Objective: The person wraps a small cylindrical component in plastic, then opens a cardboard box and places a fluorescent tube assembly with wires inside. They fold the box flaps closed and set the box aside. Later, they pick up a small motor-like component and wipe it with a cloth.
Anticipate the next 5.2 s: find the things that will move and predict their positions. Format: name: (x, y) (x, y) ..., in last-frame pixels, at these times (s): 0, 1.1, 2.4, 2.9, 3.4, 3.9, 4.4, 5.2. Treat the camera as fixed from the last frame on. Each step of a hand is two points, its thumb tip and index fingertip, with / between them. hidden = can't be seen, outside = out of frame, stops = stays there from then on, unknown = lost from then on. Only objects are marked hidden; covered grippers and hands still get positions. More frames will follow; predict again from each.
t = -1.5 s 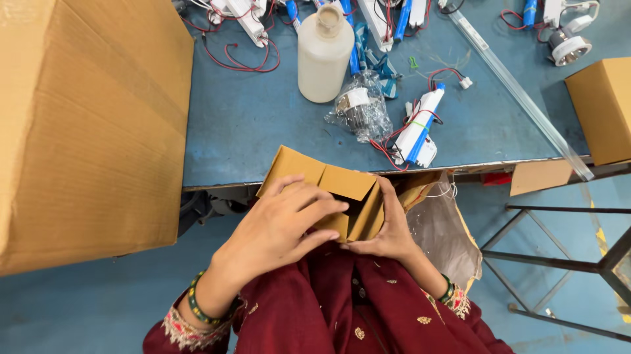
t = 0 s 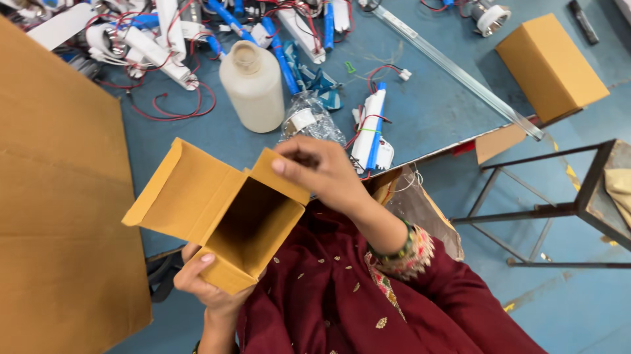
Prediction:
small open cardboard box: (242, 224) (203, 199) (264, 183) (239, 172) (208, 171) (242, 167) (265, 218) (215, 238)
plastic-wrapped lamp: (311, 122) (294, 131) (331, 126) (255, 158) (236, 150) (256, 146) (271, 182) hidden
white driver with blue battery and wires: (371, 133) (371, 133) (344, 214) (306, 215) (306, 215) (301, 176) (346, 179) (311, 230)
left hand: (271, 258)/(209, 259) (221, 235)/(153, 235) (284, 217)/(229, 199) (261, 208)/(198, 193) (218, 206)/(150, 189) (248, 201)/(187, 182) (283, 237)/(251, 210) (288, 274)/(281, 273)
right hand: (277, 166)/(272, 160) (266, 163)/(295, 124) (325, 173)/(321, 136) (251, 197)/(228, 176) (199, 188)/(180, 143) (326, 147)/(297, 177) (344, 152)/(333, 157) (323, 209)/(310, 191)

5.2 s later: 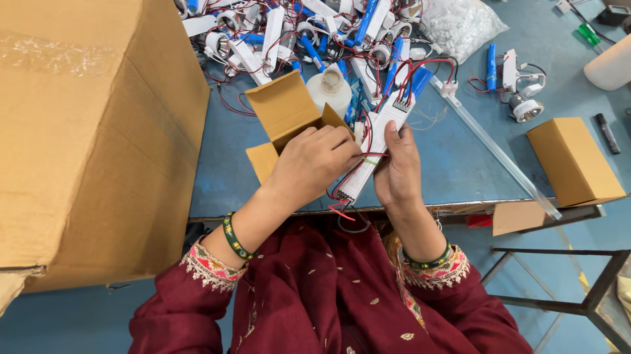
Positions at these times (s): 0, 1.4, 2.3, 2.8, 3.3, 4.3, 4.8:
white driver with blue battery and wires: (380, 140) (420, 113) (436, 110) (443, 101) (442, 80) (355, 82) (389, 132)
left hand: (358, 160)/(355, 155) (359, 156)/(344, 145) (355, 151)/(358, 142) (360, 155)/(346, 160) (345, 146)/(345, 141) (332, 144)/(321, 118) (308, 154)/(315, 129)
right hand: (395, 123)/(384, 113) (455, 103)/(440, 95) (469, 95)/(464, 86) (474, 85)/(449, 77) (482, 60)/(450, 47) (404, 44)/(383, 42) (370, 145)/(370, 104)

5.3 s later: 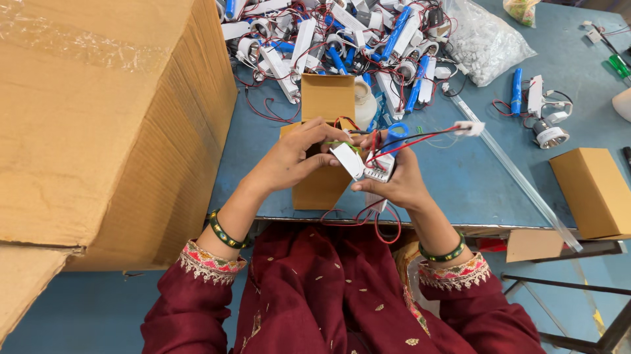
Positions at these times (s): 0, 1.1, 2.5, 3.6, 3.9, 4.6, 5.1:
white driver with blue battery and wires: (382, 165) (380, 172) (385, 160) (404, 156) (405, 151) (374, 144) (371, 146)
left hand: (336, 164)/(348, 140) (320, 169)/(314, 162) (303, 143)/(305, 131) (326, 151)/(323, 141) (319, 145)/(313, 139) (338, 144)/(328, 122) (337, 149)/(334, 141)
right hand: (353, 188)/(367, 146) (349, 176)/(365, 153) (355, 153)/(366, 126) (393, 132)/(403, 116) (396, 127)/(408, 108) (343, 156)/(368, 134) (350, 152)/(369, 131)

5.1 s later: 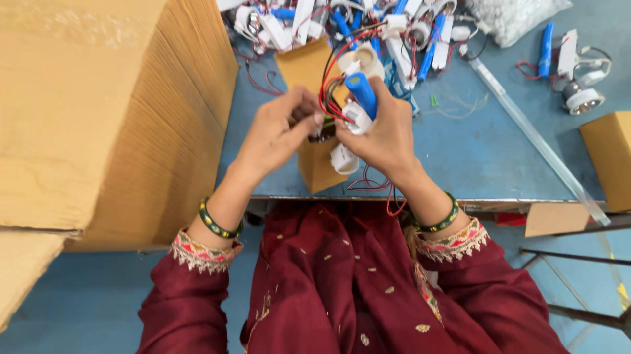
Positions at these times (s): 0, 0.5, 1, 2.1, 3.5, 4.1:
white driver with blue battery and wires: (359, 110) (369, 114) (378, 106) (400, 105) (398, 134) (441, 135)
left hand: (319, 115)/(316, 107) (323, 94)/(321, 79) (339, 76)/(318, 91) (299, 118)/(318, 113) (336, 101)/(331, 66) (372, 65)/(364, 66)
right hand: (335, 119)/(356, 93) (339, 115)/(360, 86) (350, 90)/(370, 66) (373, 75)/(391, 46) (374, 112)/(379, 89) (427, 105)/(438, 78)

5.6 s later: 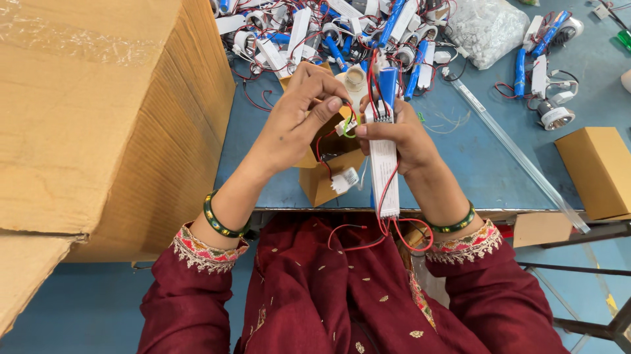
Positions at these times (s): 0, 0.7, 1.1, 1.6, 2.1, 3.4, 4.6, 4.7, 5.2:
white driver with blue battery and wires: (385, 152) (373, 155) (378, 156) (374, 159) (382, 166) (381, 193) (401, 176) (401, 175) (410, 171)
left hand: (339, 103)/(345, 100) (338, 111)/(343, 107) (340, 123)/(345, 122) (343, 126)/(349, 123) (345, 183)/(361, 150) (369, 134)/(375, 129) (371, 170)/(376, 156) (376, 170)/(378, 156) (379, 164)/(383, 154)
right hand: (361, 131)/(364, 110) (351, 138)/(352, 118) (358, 137)/(357, 113) (357, 143)/(349, 125) (363, 144)/(361, 125) (380, 160)/(380, 148) (381, 173)/(400, 157) (380, 173)/(399, 157) (384, 172)/(403, 154)

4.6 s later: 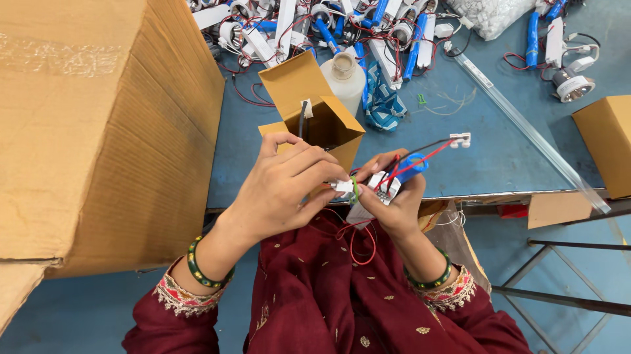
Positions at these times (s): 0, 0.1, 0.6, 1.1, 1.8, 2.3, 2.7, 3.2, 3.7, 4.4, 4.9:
white driver with blue battery and wires: (380, 191) (380, 189) (390, 184) (396, 184) (463, 174) (393, 187) (392, 190) (389, 197) (387, 198) (387, 198) (359, 175)
left hand: (337, 192)/(340, 178) (343, 192)/(343, 178) (349, 183)/(351, 173) (345, 179)/(344, 175) (334, 183)/(328, 170) (342, 188)/(334, 164) (347, 191)/(316, 182) (355, 200)/(321, 187) (360, 198)/(326, 183) (349, 194)/(327, 179) (270, 188)/(268, 174)
right hand: (358, 187)/(378, 168) (357, 188)/(377, 169) (361, 187)/(381, 165) (368, 188)/(386, 162) (430, 173)/(442, 147) (362, 190)/(383, 168) (359, 193)/(382, 173) (360, 194)/(388, 176) (366, 192)/(395, 174) (359, 198)/(385, 176) (323, 192)/(349, 178)

